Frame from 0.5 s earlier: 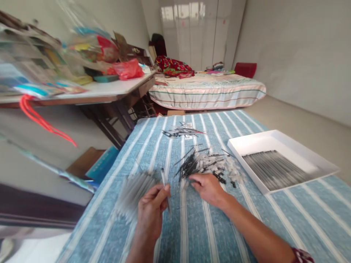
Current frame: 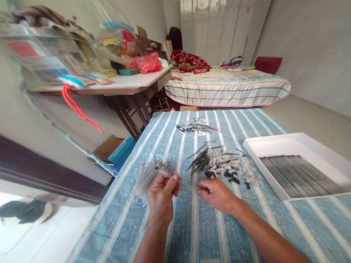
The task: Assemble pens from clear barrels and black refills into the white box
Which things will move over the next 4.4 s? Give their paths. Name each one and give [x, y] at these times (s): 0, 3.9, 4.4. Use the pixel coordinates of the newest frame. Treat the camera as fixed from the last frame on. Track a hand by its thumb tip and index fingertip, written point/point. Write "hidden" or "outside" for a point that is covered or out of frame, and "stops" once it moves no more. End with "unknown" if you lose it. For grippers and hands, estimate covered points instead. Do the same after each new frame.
clear pen barrel: [181, 182] [308, 170] hidden
left hand: [178, 176]/[174, 176] [204, 187]/[202, 187] [198, 185]/[197, 184]
right hand: [201, 190]/[202, 197] [312, 170]/[314, 178] [252, 171]/[250, 177]

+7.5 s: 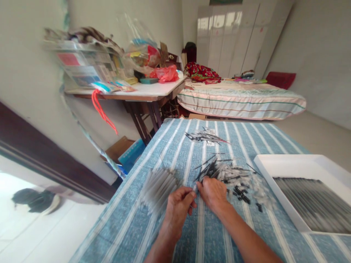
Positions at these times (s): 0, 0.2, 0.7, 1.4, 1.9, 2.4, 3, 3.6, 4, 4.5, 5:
clear pen barrel: [194, 190] [193, 189] [198, 194] [183, 204] [202, 201] [206, 201] [207, 201] [205, 207] [209, 202] [204, 197] [207, 198]
black pen refill: hidden hidden [214, 173] [203, 219] [224, 196] [231, 181] [230, 180] [225, 181] [218, 190] hidden hidden
left hand: [196, 193]/[197, 195] [195, 192]/[196, 195] [201, 197]/[202, 198] [183, 186]/[179, 176] [199, 196]/[202, 199] [211, 207]/[208, 218] [209, 206]/[208, 215] [209, 215]/[208, 223] [210, 214]/[216, 214] [207, 203]/[212, 203] [208, 201]/[214, 206]
right hand: [201, 183]/[205, 186] [206, 183]/[207, 187] [211, 180]/[213, 184] [202, 234]/[199, 232] [225, 192]/[223, 194] [231, 181]/[231, 180] [227, 183]/[228, 181] [220, 186]/[222, 188] [218, 194]/[213, 190] [223, 195]/[225, 197] [221, 188]/[219, 186]

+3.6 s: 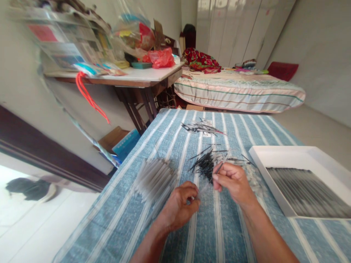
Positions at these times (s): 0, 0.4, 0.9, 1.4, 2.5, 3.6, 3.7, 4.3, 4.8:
clear pen barrel: [196, 196] [201, 191] [196, 186] [198, 187] [199, 188] stops
black pen refill: [217, 171] [209, 180] hidden hidden hidden hidden hidden hidden hidden
small clear pen tip: hidden hidden hidden [211, 175] [205, 182] stops
left hand: [200, 203]/[199, 210] [201, 202]/[207, 202] [199, 191]/[203, 192] [200, 189]/[205, 194] [202, 191]/[202, 204] [202, 194]/[200, 209] [201, 193]/[199, 208] [201, 194]/[199, 208] [201, 194]/[200, 204]
right hand: [212, 176]/[214, 177] [209, 183]/[205, 180] [215, 184]/[217, 186] [213, 177]/[211, 175] [206, 185]/[204, 184] [205, 183]/[212, 194] [205, 183]/[210, 191] [205, 180]/[211, 190] [203, 183]/[210, 191]

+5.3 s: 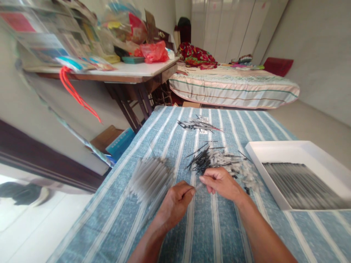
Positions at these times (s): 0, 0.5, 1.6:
clear pen barrel: [197, 186] [199, 185] [182, 178]
small clear pen tip: [201, 181] [202, 179] [195, 193]
left hand: [195, 190]/[196, 203] [198, 194]/[198, 201] [191, 180]/[188, 179]
right hand: [201, 179]/[209, 189] [201, 176]/[209, 185] [227, 174]/[223, 175]

